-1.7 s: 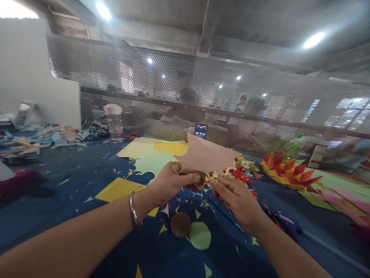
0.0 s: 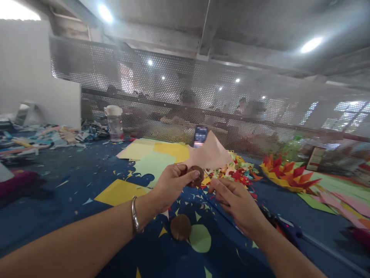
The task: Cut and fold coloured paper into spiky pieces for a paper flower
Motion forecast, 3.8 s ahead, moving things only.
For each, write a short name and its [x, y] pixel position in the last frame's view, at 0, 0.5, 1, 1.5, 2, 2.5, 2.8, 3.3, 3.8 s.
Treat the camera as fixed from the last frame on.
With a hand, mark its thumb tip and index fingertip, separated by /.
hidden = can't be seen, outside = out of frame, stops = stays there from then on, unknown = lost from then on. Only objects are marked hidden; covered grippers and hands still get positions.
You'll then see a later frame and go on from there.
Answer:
pink paper sheet: [209, 154] [218, 161] [218, 162] [220, 164] [219, 166] [216, 168] [217, 170] [217, 175] [216, 179]
small brown disc template: [196, 175] [201, 183] stops
left hand: [201, 172]/[200, 178] [206, 179]/[207, 187] [207, 179]/[201, 186] [207, 179]/[205, 185] [206, 180]/[203, 187] [205, 182]/[203, 189] [205, 183]/[205, 187] [205, 183]/[205, 188] [204, 183]/[202, 191]
right hand: [213, 179]/[211, 194] [214, 180]/[214, 197] [214, 180]/[216, 198] [213, 180]/[216, 198] [213, 181]/[217, 198] [212, 184]/[216, 200] [211, 184]/[215, 200] [213, 183]/[218, 200] [213, 183]/[219, 201]

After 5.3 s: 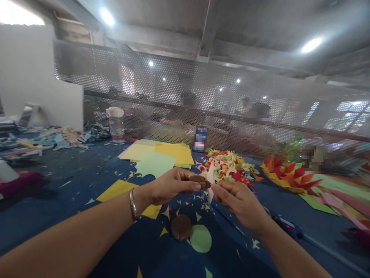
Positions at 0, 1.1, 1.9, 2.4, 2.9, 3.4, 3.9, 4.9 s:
pink paper sheet: [210, 179] hidden hidden hidden hidden hidden hidden [198, 194]
small brown disc template: [199, 181] [198, 187] [201, 198] [205, 188] [201, 181] [203, 182] [204, 181] [202, 179]
small black snips: [210, 185] [209, 190] [212, 191] [220, 186] [214, 184] stops
left hand: [203, 188]/[208, 191] [200, 195]/[208, 198] [205, 207]/[209, 211] [210, 187]/[212, 189] [206, 179]/[207, 182] [208, 182]/[208, 183] [207, 183]/[208, 184] [203, 182]/[205, 186]
right hand: [213, 186]/[218, 203] [211, 190]/[222, 208] [204, 196]/[209, 200] [212, 186]/[212, 188] [215, 180]/[215, 194] [215, 181]/[219, 199] [216, 181]/[221, 199] [215, 184]/[222, 201]

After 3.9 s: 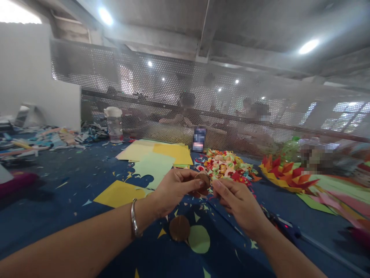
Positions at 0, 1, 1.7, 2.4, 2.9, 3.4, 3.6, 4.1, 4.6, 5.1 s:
small brown disc template: [202, 181] [200, 180] [200, 180] [198, 182] [188, 203] [179, 195] [169, 199] stops
small black snips: [212, 184] [211, 184] [210, 184] [209, 186] [209, 186] [205, 193] [206, 195] [208, 198] [210, 197] [212, 197]
small pink paper circle: hidden hidden hidden hidden hidden [187, 196] [184, 195] [186, 196] [186, 195] [198, 196]
left hand: [206, 183]/[207, 185] [202, 183]/[203, 186] [201, 185]/[202, 190] [199, 187]/[200, 193] [187, 192]/[186, 190] [182, 194]/[182, 193] [172, 189]/[170, 189] [188, 198]/[182, 193] [186, 196]/[182, 196] [199, 199]/[197, 197]
right hand: [214, 181]/[220, 200] [213, 184]/[220, 201] [213, 185]/[221, 201] [212, 184]/[218, 201] [211, 184]/[221, 198] [204, 195]/[219, 206] [203, 199]/[219, 210] [203, 202]/[219, 209] [205, 199]/[218, 206] [208, 200]/[218, 205]

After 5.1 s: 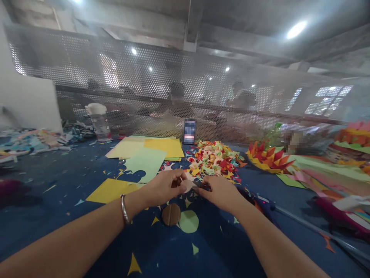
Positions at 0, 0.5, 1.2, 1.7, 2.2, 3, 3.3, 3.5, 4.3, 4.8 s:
small black snips: [201, 185] [199, 189] [203, 194] [203, 194] hidden hidden hidden hidden hidden hidden
green paper circle: [188, 222] [188, 222] [188, 222] [190, 222] [189, 186] [192, 185] [193, 186] [193, 186] [193, 184] [192, 188]
small pink paper circle: [187, 185] [185, 181] [181, 198] stops
left hand: [188, 188]/[186, 187] [191, 184]/[185, 185] [188, 204]/[187, 197] [190, 222]/[191, 215] [191, 178]/[184, 181] [197, 185]/[198, 186] [196, 184]/[198, 189] [196, 183]/[197, 190] [194, 180]/[194, 189] [193, 193]/[196, 188]
right hand: [197, 188]/[207, 191] [200, 194]/[205, 193] [205, 198]/[210, 197] [206, 199]/[209, 198] [201, 194]/[193, 188] [200, 187]/[202, 193] [200, 187]/[202, 193] [200, 187]/[202, 194] [197, 187]/[200, 193] [196, 191]/[200, 200]

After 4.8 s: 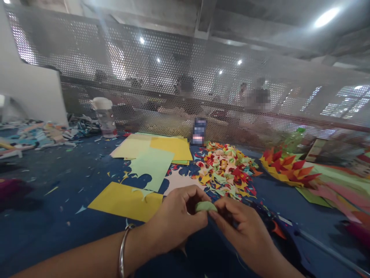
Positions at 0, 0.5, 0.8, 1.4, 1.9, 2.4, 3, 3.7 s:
left hand: [208, 215]/[211, 209] [202, 204]/[203, 196] [210, 213]/[210, 208] [207, 199]/[198, 200] [210, 201]/[206, 198] [215, 213]/[212, 203] [210, 203]/[212, 217] [212, 213]/[215, 214]
right hand: [212, 213]/[216, 224] [211, 212]/[217, 222] [210, 215]/[213, 225] [216, 216]/[209, 210] [215, 214]/[212, 216] [215, 209]/[216, 215] [215, 211]/[217, 219] [214, 211]/[217, 218]

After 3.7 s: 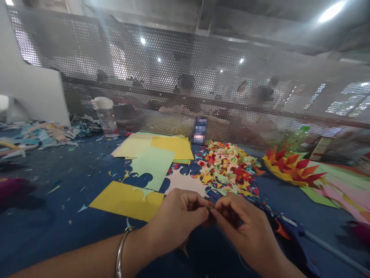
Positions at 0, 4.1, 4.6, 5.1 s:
left hand: [213, 212]/[216, 213] [198, 227]/[196, 217] [198, 234]/[198, 214] [195, 228]/[195, 214]

